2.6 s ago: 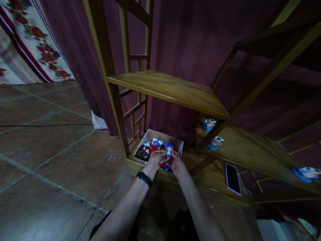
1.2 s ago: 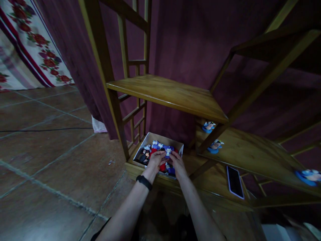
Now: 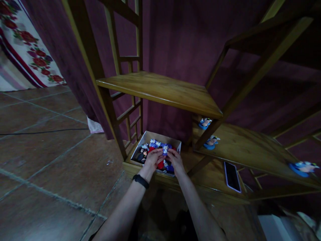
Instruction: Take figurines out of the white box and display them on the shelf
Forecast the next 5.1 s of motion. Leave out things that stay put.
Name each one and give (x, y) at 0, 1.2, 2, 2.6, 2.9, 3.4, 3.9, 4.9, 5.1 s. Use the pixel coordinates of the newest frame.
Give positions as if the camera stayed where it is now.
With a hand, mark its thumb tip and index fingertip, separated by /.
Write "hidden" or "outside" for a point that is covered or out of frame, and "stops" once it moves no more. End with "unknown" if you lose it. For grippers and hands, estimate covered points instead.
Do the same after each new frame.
left hand: (164, 152)/(163, 150) (166, 153)/(164, 152) (166, 153)/(164, 152) (162, 151)/(161, 150) (161, 151)/(160, 151) (163, 151)/(162, 149) (165, 151)/(162, 147) (166, 156)/(169, 149) (166, 158)/(172, 150)

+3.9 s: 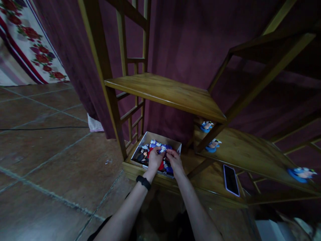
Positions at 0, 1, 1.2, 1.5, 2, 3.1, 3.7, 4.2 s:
small white and purple figurine: (162, 150) (169, 150) (171, 151) (172, 152) (174, 153) (169, 153) stops
left hand: (165, 152)/(163, 148) (167, 157)/(170, 150) (167, 159)/(173, 151) (167, 160)/(172, 153) (170, 161)/(172, 152) (168, 159)/(169, 153) (167, 154)/(166, 152) (167, 155)/(166, 152)
right hand: (167, 154)/(167, 151) (169, 153)/(168, 151) (169, 153)/(169, 151) (169, 154)/(170, 152) (170, 157)/(173, 154) stops

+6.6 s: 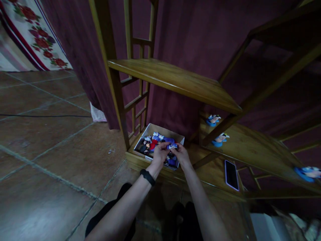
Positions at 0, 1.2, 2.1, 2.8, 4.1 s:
left hand: (171, 150)/(171, 144) (169, 153)/(175, 145) (171, 155)/(177, 148) (168, 147)/(165, 145) (169, 148)/(168, 146)

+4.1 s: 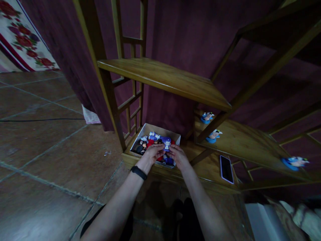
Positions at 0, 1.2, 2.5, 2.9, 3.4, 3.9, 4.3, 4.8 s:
small white and purple figurine: (167, 145) (167, 146) (168, 145) (169, 145) (170, 144) (174, 146) (175, 150) (175, 154)
left hand: (165, 147)/(164, 145) (165, 148)/(164, 147) (167, 148)/(166, 146) (170, 150)/(169, 146) (165, 151)/(170, 142) (166, 153)/(171, 148) (167, 155)/(173, 150) (167, 159)/(174, 154)
right hand: (169, 147)/(171, 147) (169, 147)/(170, 148) (170, 148)/(171, 147) (170, 149)/(170, 146) (169, 147)/(170, 146) (168, 149)/(170, 145) (169, 153)/(169, 148) (170, 157)/(168, 150)

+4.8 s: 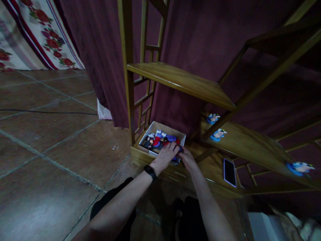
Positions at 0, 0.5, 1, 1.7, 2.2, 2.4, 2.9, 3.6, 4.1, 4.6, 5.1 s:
small white and purple figurine: (181, 150) (181, 160) (183, 183) (185, 184) (187, 184) (187, 185) (187, 184) (186, 189) (186, 192) (188, 193) (192, 189)
left hand: (172, 153)/(180, 150) (180, 168)/(180, 160) (183, 191)/(182, 182) (184, 193)/(181, 182) (185, 191)/(181, 183) (185, 192)/(181, 184) (183, 191)/(181, 181) (183, 198)/(183, 181) (177, 197)/(183, 183) (178, 199)/(184, 184) (178, 195)/(176, 174)
right hand: (175, 152)/(174, 146) (184, 164)/(182, 159) (188, 188)/(185, 182) (189, 189)/(186, 183) (191, 189)/(189, 183) (189, 190)/(187, 183) (185, 189)/(185, 180) (185, 194)/(184, 183) (182, 196)/(182, 184) (184, 196)/(184, 184) (192, 192)/(191, 184)

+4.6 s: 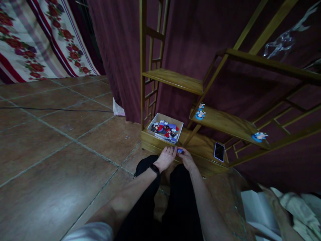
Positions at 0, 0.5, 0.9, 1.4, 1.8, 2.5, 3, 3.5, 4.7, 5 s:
small white and purple figurine: (180, 151) (182, 150) (203, 135) (215, 110) (210, 109) stops
left hand: (174, 155)/(178, 147) (173, 153)/(173, 142) (170, 150)/(170, 141) (169, 148)/(169, 140) (168, 147)/(168, 139) (168, 147)/(169, 140) (169, 147)/(171, 140) (161, 136)/(160, 134) (151, 117)/(150, 114) (153, 118)/(153, 116)
right hand: (177, 154)/(178, 148) (182, 151)/(183, 148) (204, 135)/(204, 133) (216, 111)/(216, 108) (211, 109)/(211, 108) (210, 110)/(209, 108) (211, 109)/(210, 107) (219, 116)/(218, 112) (161, 126)/(160, 124) (167, 123)/(166, 122)

